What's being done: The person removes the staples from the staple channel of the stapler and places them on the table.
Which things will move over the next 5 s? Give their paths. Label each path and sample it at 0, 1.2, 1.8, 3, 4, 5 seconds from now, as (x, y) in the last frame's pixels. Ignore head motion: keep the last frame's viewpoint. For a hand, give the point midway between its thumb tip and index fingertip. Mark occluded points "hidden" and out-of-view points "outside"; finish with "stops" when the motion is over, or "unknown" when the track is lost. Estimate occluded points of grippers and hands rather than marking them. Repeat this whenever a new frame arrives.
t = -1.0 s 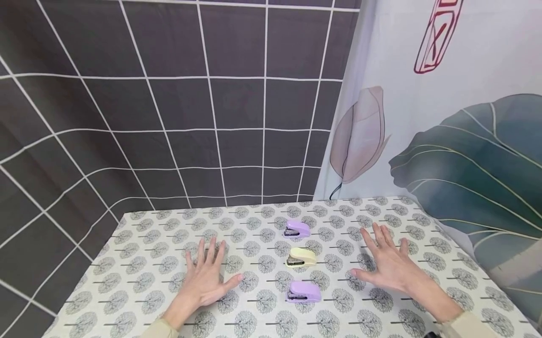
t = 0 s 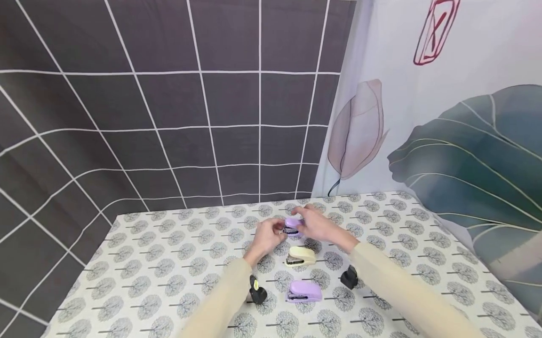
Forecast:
purple mini stapler: (293, 226) (294, 229) (299, 227) (308, 227) stops
right hand: (298, 222) (296, 222) (307, 217) (324, 208) (296, 231) (296, 230)

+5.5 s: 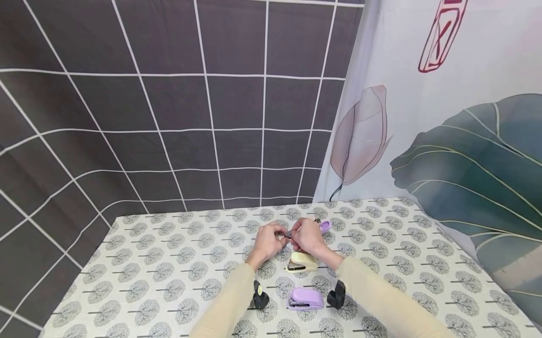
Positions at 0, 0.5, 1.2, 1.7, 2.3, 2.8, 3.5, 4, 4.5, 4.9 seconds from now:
purple mini stapler: (310, 232) (310, 231) (301, 238) (304, 235) (310, 233) stops
silver staple strip: (288, 233) (289, 231) (296, 225) (307, 219) (322, 216) (334, 215) (337, 223) (334, 232) stops
right hand: (296, 234) (297, 233) (303, 226) (314, 220) (331, 215) (342, 213) (346, 224) (343, 234) stops

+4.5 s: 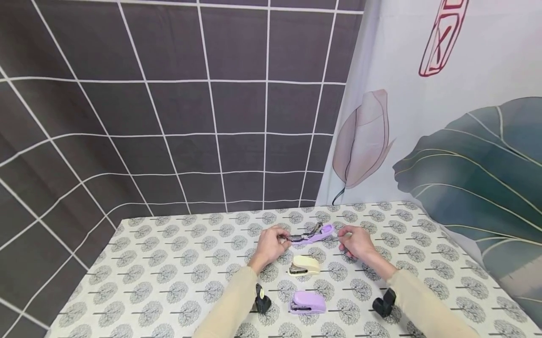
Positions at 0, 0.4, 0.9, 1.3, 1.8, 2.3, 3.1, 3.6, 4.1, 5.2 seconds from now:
yellow mini stapler: (305, 266) (305, 266) (305, 266) (302, 264) (299, 263) (303, 263) (310, 266) (313, 264) stops
left hand: (294, 242) (294, 242) (285, 250) (297, 269) stops
right hand: (344, 239) (347, 237) (334, 249) (306, 261) (299, 263) (309, 259) (325, 255) (333, 254) (337, 256) (304, 271)

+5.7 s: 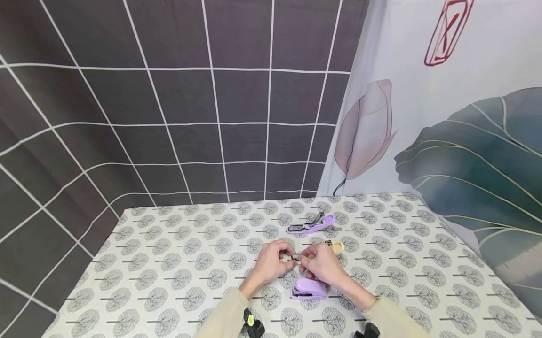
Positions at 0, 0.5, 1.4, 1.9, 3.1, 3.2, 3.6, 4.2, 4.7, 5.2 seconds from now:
silver staple strip: hidden (294, 258) (295, 259) (295, 256) (308, 245) (311, 244) (318, 240) (338, 236) (350, 239) (352, 245)
right hand: (303, 262) (301, 261) (302, 259) (302, 257) (317, 247) (319, 246) (326, 243) (346, 238) (359, 240) (360, 248)

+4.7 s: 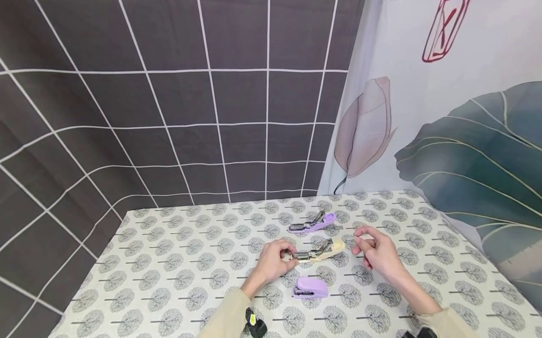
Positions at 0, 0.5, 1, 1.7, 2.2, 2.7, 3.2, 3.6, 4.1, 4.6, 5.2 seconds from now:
silver staple strip: (351, 238) (353, 244) (349, 251) (347, 252) (348, 253) hidden hidden hidden hidden hidden hidden
left hand: (302, 260) (302, 260) (301, 260) (301, 260) (301, 260) (293, 257) (298, 291) (303, 297) stops
right hand: (360, 239) (362, 246) (358, 254) (356, 257) (358, 256) (363, 254) (319, 283) (304, 289) (303, 288) (308, 284) (328, 280)

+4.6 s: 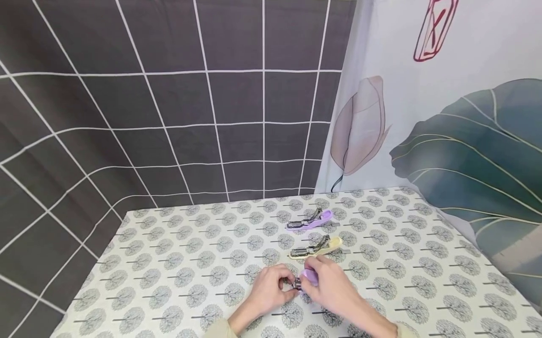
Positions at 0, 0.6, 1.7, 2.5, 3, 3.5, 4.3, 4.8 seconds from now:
purple mini stapler: (307, 281) (312, 282) (321, 284) stops
right hand: (306, 279) (325, 275) (343, 274) (347, 263) (316, 286) (306, 290) stops

